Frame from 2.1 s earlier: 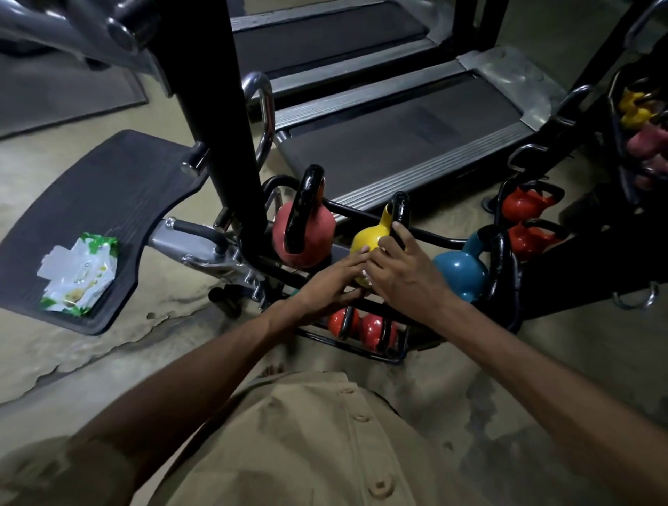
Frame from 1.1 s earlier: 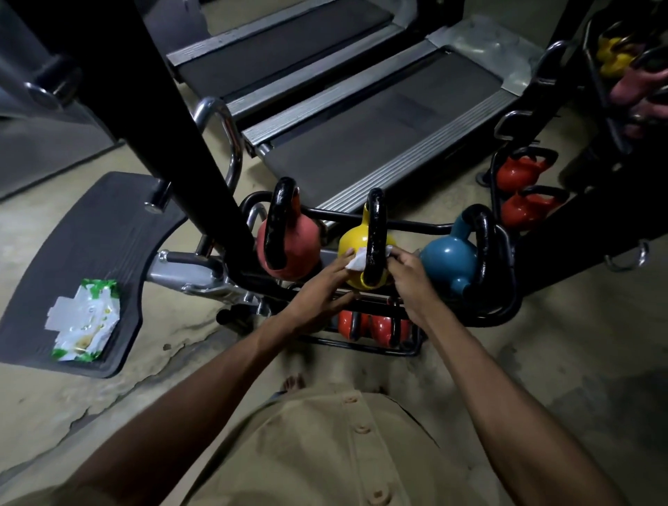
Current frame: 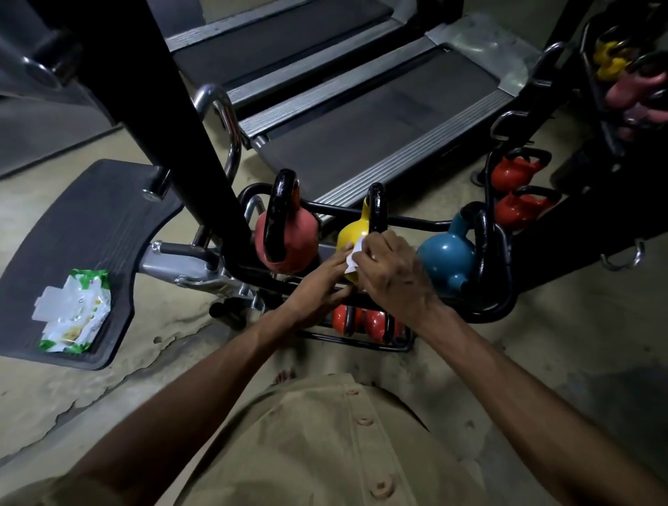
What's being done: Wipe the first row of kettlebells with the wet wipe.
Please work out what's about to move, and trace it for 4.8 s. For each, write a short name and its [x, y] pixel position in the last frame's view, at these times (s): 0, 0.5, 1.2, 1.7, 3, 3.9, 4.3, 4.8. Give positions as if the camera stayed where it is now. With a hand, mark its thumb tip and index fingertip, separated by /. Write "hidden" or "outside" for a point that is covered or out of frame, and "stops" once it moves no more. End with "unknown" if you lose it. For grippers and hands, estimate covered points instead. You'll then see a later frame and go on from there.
white wet wipe: [356, 255] [368, 220] [372, 277] [470, 230] [460, 215] [487, 201] [458, 219] [478, 198]
left hand: [359, 284]/[365, 256] [367, 274]/[369, 252] [363, 274]/[366, 254] [433, 254]/[441, 239] [496, 273]/[503, 219] [485, 278]/[474, 264] [477, 280]/[464, 277] [475, 281]/[465, 275]
right hand: [364, 256]/[365, 255] [385, 223]/[369, 222] [380, 283]/[376, 277] [478, 229]/[478, 221] [462, 210]/[464, 212] [479, 201]/[479, 213] [462, 216]/[464, 213] [482, 199]/[485, 215]

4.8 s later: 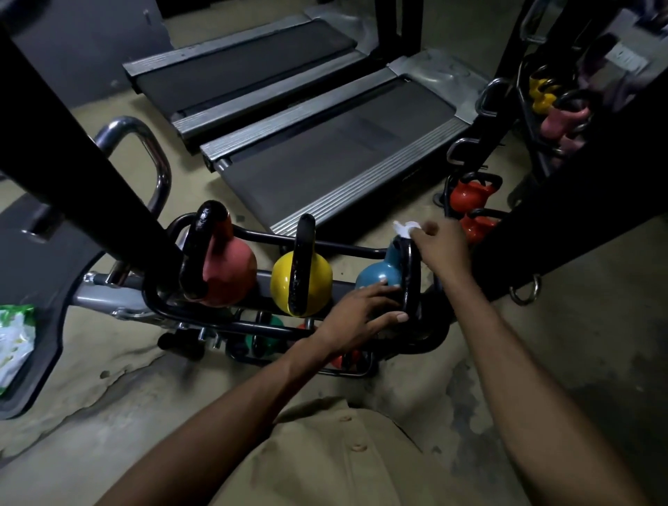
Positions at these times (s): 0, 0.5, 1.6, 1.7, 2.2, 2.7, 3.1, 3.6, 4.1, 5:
white wet wipe: [405, 228] [397, 243] [397, 239] [392, 247] [421, 249] [416, 272] [409, 228] [391, 257] [419, 265] [401, 295]
left hand: [402, 312]/[397, 305] [400, 313]/[399, 307] [400, 314]/[396, 306] [400, 312]/[396, 307] [400, 314]/[399, 305] [398, 317]/[400, 301] [396, 318]/[398, 296] [396, 317]/[396, 297] [395, 323]/[393, 298] [390, 326]/[395, 301]
right hand: [408, 230]/[413, 245] [414, 256]/[396, 250] [398, 240]/[400, 235] [393, 254]/[396, 242] [421, 256]/[418, 256] [418, 280]/[420, 279] [410, 229]/[413, 238] [396, 253]/[397, 248] [420, 272]/[409, 268] [409, 313]/[406, 300]

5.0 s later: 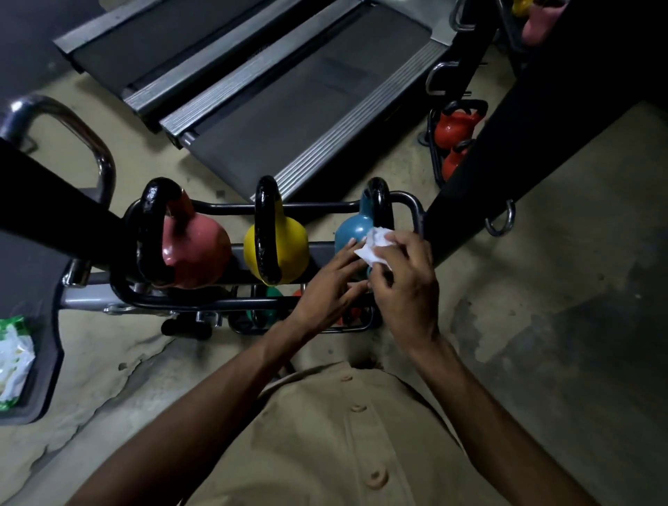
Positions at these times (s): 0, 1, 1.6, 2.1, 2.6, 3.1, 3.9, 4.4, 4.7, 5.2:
white wet wipe: [375, 246] [389, 179] [369, 239] [396, 203] [368, 176] [387, 175] [385, 184] [400, 244] [399, 234] [367, 266]
left hand: [370, 279]/[374, 253] [371, 280]/[370, 249] [367, 283]/[372, 252] [360, 285]/[370, 249] [358, 286]/[371, 249] [357, 287]/[372, 249] [355, 287]/[371, 249] [357, 287]/[371, 249] [364, 292]/[369, 253] [364, 289]/[366, 255]
right hand: [385, 264]/[380, 251] [388, 184]/[384, 187] [375, 252]/[370, 238] [398, 204]/[391, 214] [377, 178]/[376, 181] [376, 177]/[381, 180] [388, 184]/[386, 195] [402, 250]/[397, 248] [400, 240]/[394, 236] [376, 278]/[368, 276]

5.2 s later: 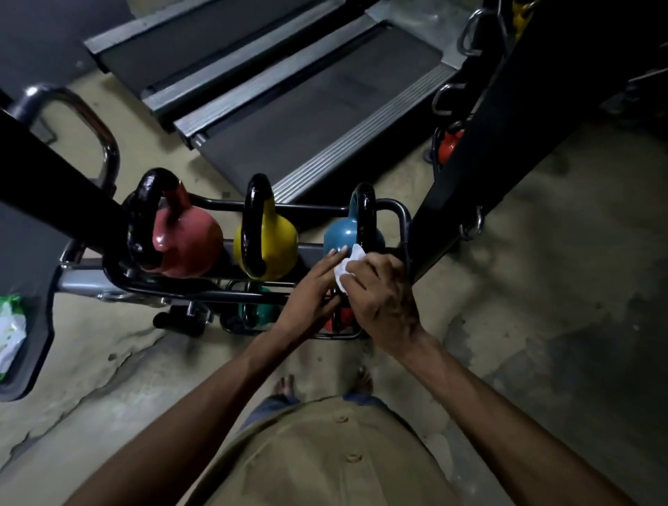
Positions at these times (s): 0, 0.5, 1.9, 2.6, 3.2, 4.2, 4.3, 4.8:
white wet wipe: [349, 266] hidden [375, 284] [330, 249] hidden [380, 264] [380, 268] [349, 284]
left hand: [345, 289]/[350, 257] [331, 300]/[347, 261] [335, 299]/[349, 257] [335, 300]/[347, 260] [337, 300]/[347, 258] [344, 295]/[347, 257] [342, 296]/[347, 257] [338, 297]/[347, 259]
right hand: [356, 278]/[349, 275] [349, 275]/[351, 268] [372, 281]/[374, 279] [341, 246]/[342, 243] [357, 294]/[358, 291] [379, 272]/[373, 268] [377, 276]/[373, 273] [349, 291]/[357, 285]

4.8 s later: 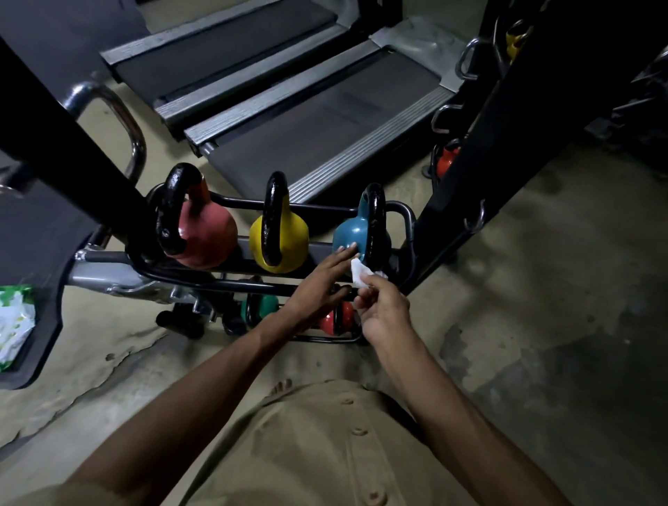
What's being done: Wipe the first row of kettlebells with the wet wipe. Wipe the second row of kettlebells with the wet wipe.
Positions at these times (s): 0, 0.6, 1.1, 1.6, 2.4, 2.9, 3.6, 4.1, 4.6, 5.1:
white wet wipe: [360, 273] [346, 261] [345, 309] [267, 343] [227, 355] [263, 300] [253, 274] [254, 277] stops
left hand: [348, 288]/[357, 252] [350, 288]/[360, 262] [330, 317]/[338, 298] [259, 345]/[263, 345] [219, 359]/[221, 363] [251, 336]/[251, 305] [254, 330]/[251, 293] [254, 326]/[247, 294] [251, 320]/[247, 294] [252, 320]/[246, 296]
right hand: [360, 279]/[367, 275] [357, 263]/[356, 259] [351, 310]/[350, 300] [269, 345]/[270, 337] [229, 355]/[232, 353] [263, 300]/[266, 300] [252, 271]/[255, 276] [251, 279]/[252, 278] [260, 276]/[260, 281] [265, 289]/[260, 286]

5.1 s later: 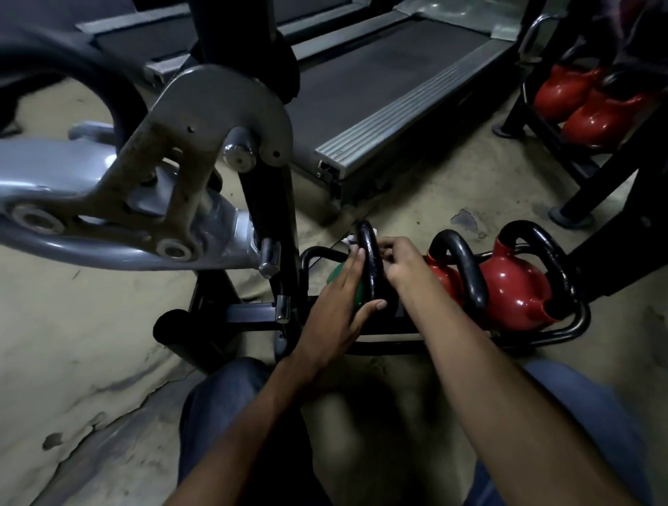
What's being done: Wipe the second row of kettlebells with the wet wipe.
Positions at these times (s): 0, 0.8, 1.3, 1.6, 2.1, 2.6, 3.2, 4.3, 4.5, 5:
white wet wipe: [352, 240] [367, 238] [377, 237] [349, 235] [346, 222] [368, 246] [351, 220] [370, 246] [374, 252] [360, 214]
left hand: [384, 297]/[361, 248] [381, 305]/[363, 252] [380, 306]/[370, 276] [376, 306]/[369, 284] [378, 309]/[368, 290] [369, 317]/[364, 296] stops
right hand: [374, 250]/[359, 250] [345, 241]/[350, 239] [371, 223]/[374, 231] [372, 248]/[356, 246] [343, 221]/[351, 228] [378, 244]/[369, 243] [353, 216]/[352, 218] [353, 255]/[351, 244] [375, 256]/[377, 254] [358, 213]/[361, 214]

